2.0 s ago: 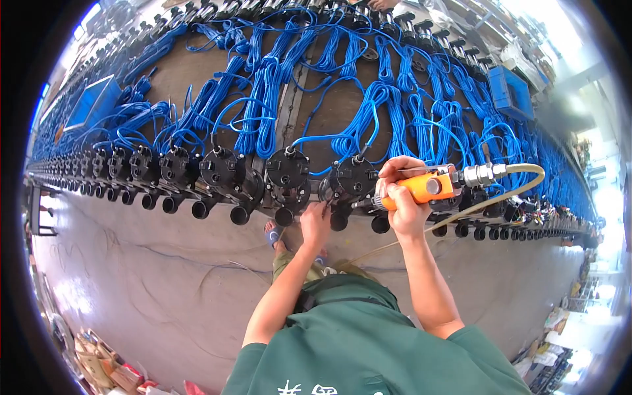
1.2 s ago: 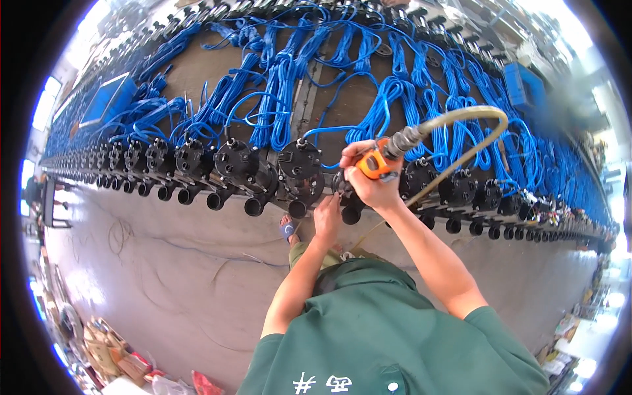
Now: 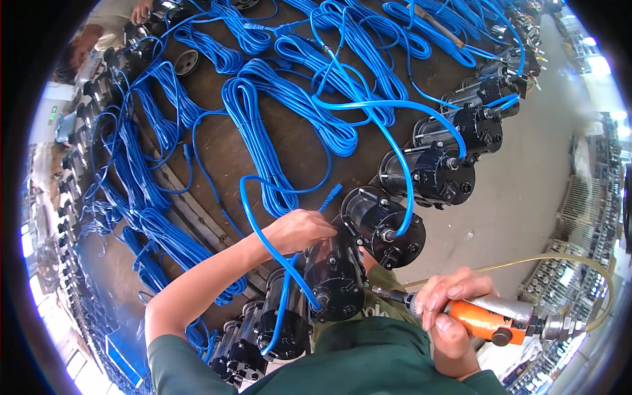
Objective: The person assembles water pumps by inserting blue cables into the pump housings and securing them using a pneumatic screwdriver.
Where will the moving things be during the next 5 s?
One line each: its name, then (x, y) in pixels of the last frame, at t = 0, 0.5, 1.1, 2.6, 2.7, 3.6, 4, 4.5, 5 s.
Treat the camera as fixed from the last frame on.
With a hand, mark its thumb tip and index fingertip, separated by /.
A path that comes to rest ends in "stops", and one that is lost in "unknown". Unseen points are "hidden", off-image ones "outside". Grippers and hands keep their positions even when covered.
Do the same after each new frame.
orange pneumatic screwdriver with air hose: (482, 320) (380, 326) (387, 310) (463, 358) (466, 350) (414, 344) (405, 327) (358, 268) (404, 289)
left hand: (315, 242)/(331, 233) (323, 247)/(326, 237) (308, 266)/(309, 255) (357, 269)/(361, 265) (357, 257)/(360, 254) (353, 243)/(354, 240) (353, 246)/(356, 239) (351, 252)/(300, 276) (351, 251)/(303, 272)
right hand: (439, 313)/(453, 291) (333, 301)/(334, 283) (344, 289)/(346, 254) (423, 350)/(414, 339) (424, 341)/(413, 330) (381, 331)/(365, 337) (374, 324)/(352, 324) (330, 293)/(311, 293) (366, 306)/(349, 307)

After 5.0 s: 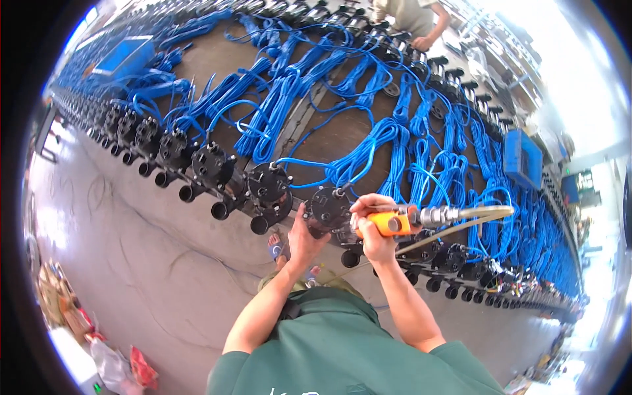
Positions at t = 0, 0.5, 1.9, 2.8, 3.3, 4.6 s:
orange pneumatic screwdriver with air hose: (389, 223) (348, 211) (394, 183) (425, 236) (393, 244) (447, 223)
left hand: (327, 235)/(300, 204) (332, 236)/(305, 206) (337, 236)/(317, 199) (343, 244)/(342, 238) (342, 248)/(342, 242) (359, 225)/(362, 227)
right hand: (359, 217)/(364, 200) (320, 211)/(317, 192) (365, 177)/(367, 145) (397, 239)/(396, 219) (369, 246)/(365, 223) (427, 211)/(435, 206)

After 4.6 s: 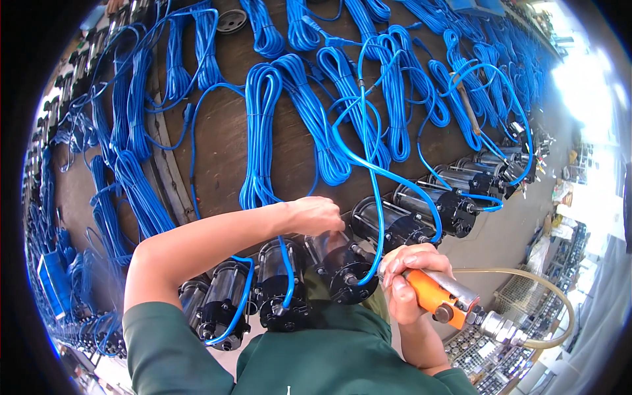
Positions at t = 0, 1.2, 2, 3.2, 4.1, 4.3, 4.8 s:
orange pneumatic screwdriver with air hose: (436, 296) (454, 361) (378, 335) (456, 310) (430, 302) (427, 298) (372, 321)
left hand: (327, 233)/(330, 230) (307, 249)/(308, 245) (308, 240)/(307, 236) (353, 235)/(361, 235) (356, 247)/(357, 243) (357, 251)/(317, 276) (355, 238)/(309, 254)
right hand: (399, 277)/(410, 260) (410, 343)/(431, 317) (335, 317)/(327, 311) (429, 308)/(420, 298) (397, 301)/(389, 300) (395, 299)/(384, 298) (346, 324)/(329, 323)

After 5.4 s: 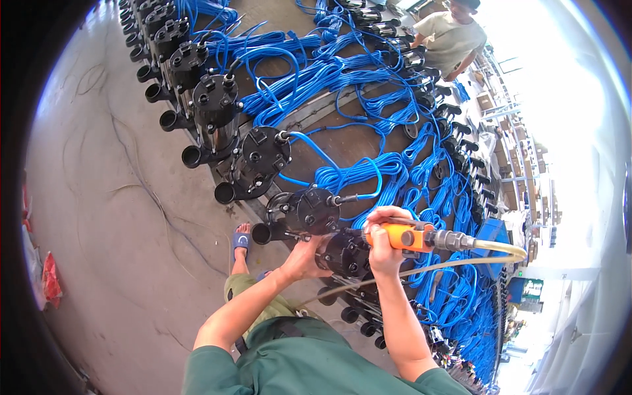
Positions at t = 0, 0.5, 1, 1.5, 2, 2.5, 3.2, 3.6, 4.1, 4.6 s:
orange pneumatic screwdriver with air hose: (405, 236) (408, 221) (437, 257) (410, 242) (429, 304) (406, 294) (430, 339) (462, 345) (451, 311) (466, 308)
left hand: (330, 276)/(329, 233) (323, 268)/(317, 224) (323, 264)/(318, 224) (317, 269)/(305, 244) (324, 277)/(327, 271) (322, 275)/(325, 270) (354, 299)/(353, 294) (369, 264)/(368, 265) (349, 268)/(348, 270) (347, 271)/(347, 271)
right hand: (375, 223)/(385, 209) (383, 216)/(393, 204) (411, 244)/(428, 223) (396, 240)/(402, 234) (409, 296)/(422, 282) (388, 293)/(393, 284) (423, 327)/(442, 313) (449, 332)/(455, 330) (437, 296)/(445, 295) (448, 296)/(460, 293)

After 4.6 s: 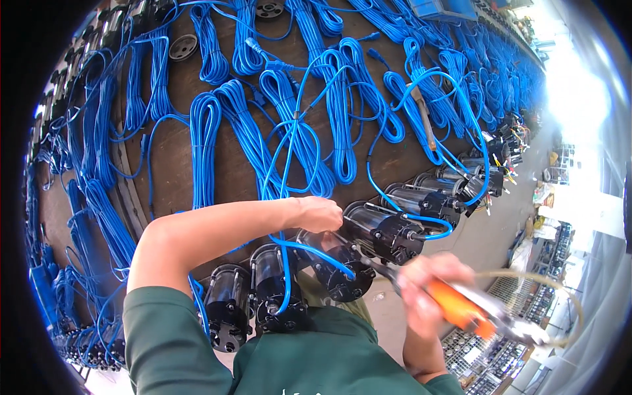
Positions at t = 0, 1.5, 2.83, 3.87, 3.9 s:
orange pneumatic screwdriver with air hose: (457, 306) (474, 321) (463, 302) (457, 274) (459, 276)
left hand: (323, 230)/(324, 228) (325, 229)/(324, 227) (331, 237)/(330, 233) stops
right hand: (416, 296)/(439, 272) (439, 312)/(463, 281) (426, 286)/(444, 239) (424, 262)/(445, 218) (423, 265)/(445, 221)

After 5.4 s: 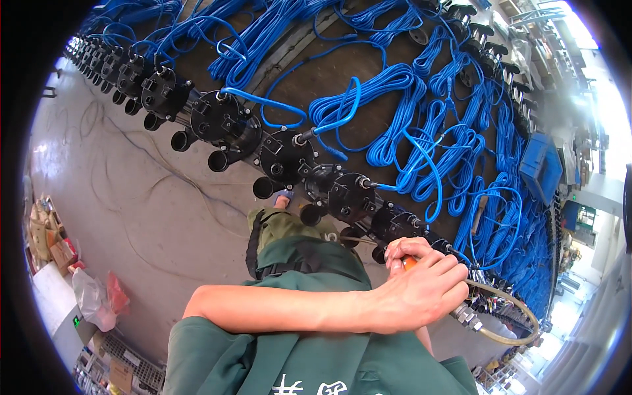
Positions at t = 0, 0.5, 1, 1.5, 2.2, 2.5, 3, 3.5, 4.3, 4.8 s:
orange pneumatic screwdriver with air hose: (425, 276) (426, 271) (425, 266) (427, 273) (494, 311) (472, 277) (495, 263) (485, 262) (484, 273) (476, 243)
left hand: (434, 299)/(444, 286) (437, 277)/(439, 271) (390, 248)/(393, 251) (441, 294)/(459, 279) (494, 228)/(508, 217) (384, 199)/(391, 202) (379, 212)/(380, 216) (382, 212)/(384, 213) stops
right hand: (407, 267)/(408, 250) (401, 262)/(403, 242) (395, 258)/(396, 236) (393, 258)/(406, 236) (476, 282)/(493, 271) (452, 252)/(474, 241) (475, 247)/(493, 242) (465, 239)/(482, 236) (460, 247)/(480, 241) (457, 228)/(474, 218)

